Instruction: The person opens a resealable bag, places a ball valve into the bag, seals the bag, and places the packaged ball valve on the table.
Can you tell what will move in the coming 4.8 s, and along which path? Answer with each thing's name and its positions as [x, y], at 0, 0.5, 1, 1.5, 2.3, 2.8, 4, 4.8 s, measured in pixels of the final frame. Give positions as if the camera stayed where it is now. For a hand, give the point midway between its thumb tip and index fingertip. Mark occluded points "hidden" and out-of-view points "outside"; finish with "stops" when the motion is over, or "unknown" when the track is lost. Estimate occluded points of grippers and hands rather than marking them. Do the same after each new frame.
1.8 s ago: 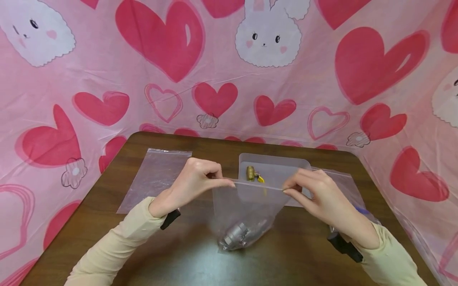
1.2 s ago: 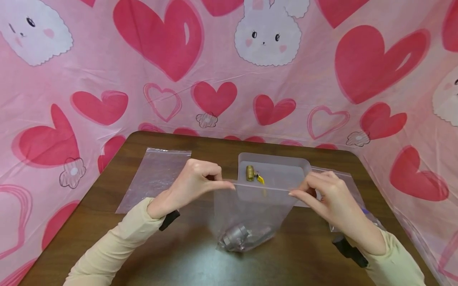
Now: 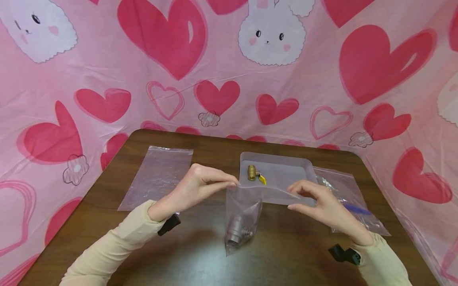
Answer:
clear zip bag containing silver ball valve: [247, 211] [249, 218] [241, 208] [234, 205] [226, 198] [222, 194] [215, 190] [214, 186]
left hand: [235, 188] [235, 195] [215, 175] [206, 168] [197, 163] [195, 163] [192, 155] [196, 152]
right hand: [292, 207] [270, 218] [262, 227] [256, 228] [247, 217] [242, 215] [234, 221] [235, 222]

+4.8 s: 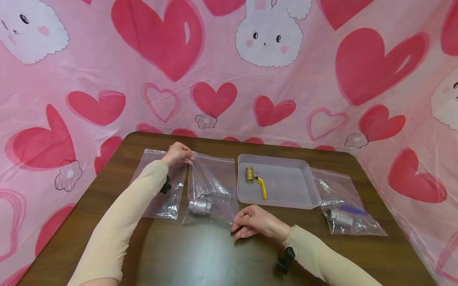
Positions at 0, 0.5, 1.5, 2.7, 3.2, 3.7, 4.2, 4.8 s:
empty clear zip bag: [156, 183] [156, 183] [156, 183] [159, 182] [159, 182] [157, 181] [152, 178] [148, 177]
left hand: [193, 154] [192, 150] [163, 151] [146, 152] [144, 152] [144, 149] [137, 145] [137, 142]
right hand: [233, 226] [235, 233] [194, 225] [171, 214] [167, 215] [168, 212] [169, 210] [163, 206]

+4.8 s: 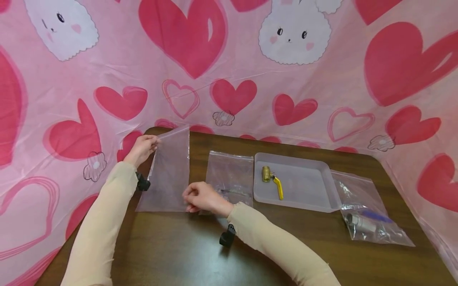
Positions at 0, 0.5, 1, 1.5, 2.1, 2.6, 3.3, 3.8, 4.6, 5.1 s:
empty clear zip bag: [167, 172] [189, 173] [212, 179] [236, 189] [257, 199] [266, 206] [270, 209] [270, 210] [273, 215] [266, 219]
left hand: [156, 138] [171, 136] [190, 139] [211, 148] [235, 154] [246, 161] [249, 165] [246, 167] [254, 176] [258, 179]
right hand: [182, 201] [206, 205] [235, 217] [265, 227] [283, 234] [290, 237] [297, 214] [299, 200] [300, 185] [293, 195]

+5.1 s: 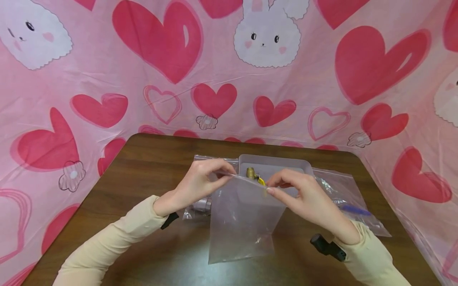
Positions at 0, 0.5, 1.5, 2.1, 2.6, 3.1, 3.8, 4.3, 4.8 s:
empty clear zip bag: [244, 218] [243, 222] [240, 226] [242, 226] [242, 227] [243, 230] [244, 231] stops
left hand: [234, 179] [235, 182] [241, 189] [238, 188] [243, 190] [243, 192] [246, 195] [247, 198] [247, 201]
right hand: [268, 193] [268, 194] [263, 196] [265, 196] [265, 194] [260, 194] [257, 198] stops

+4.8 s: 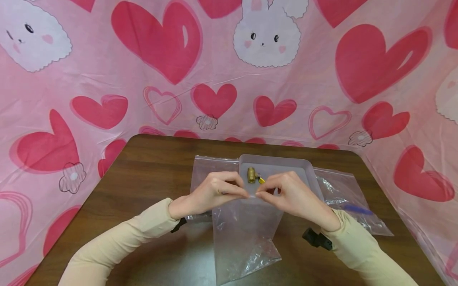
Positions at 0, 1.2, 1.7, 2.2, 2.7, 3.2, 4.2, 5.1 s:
left hand: [247, 201] [248, 202] [248, 203] [244, 201] [241, 198] [238, 199] [228, 196] [238, 198]
right hand: [257, 199] [258, 204] [261, 208] [265, 210] [269, 208] [270, 205] [272, 208] [268, 212]

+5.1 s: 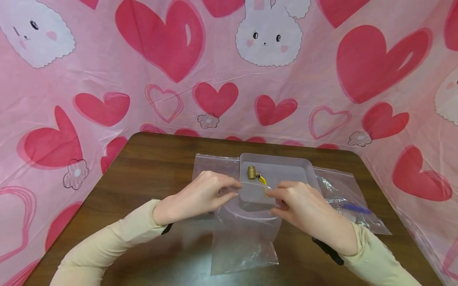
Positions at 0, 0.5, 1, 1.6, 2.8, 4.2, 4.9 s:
brass ball valve with yellow handle: [255, 175] [255, 175] [255, 175] [255, 175] [254, 175] [252, 176] [260, 157]
left hand: [240, 195] [239, 198] [238, 198] [236, 197] stops
right hand: [269, 209] [264, 209] [272, 180] [270, 174] [259, 178] [256, 178] [265, 160]

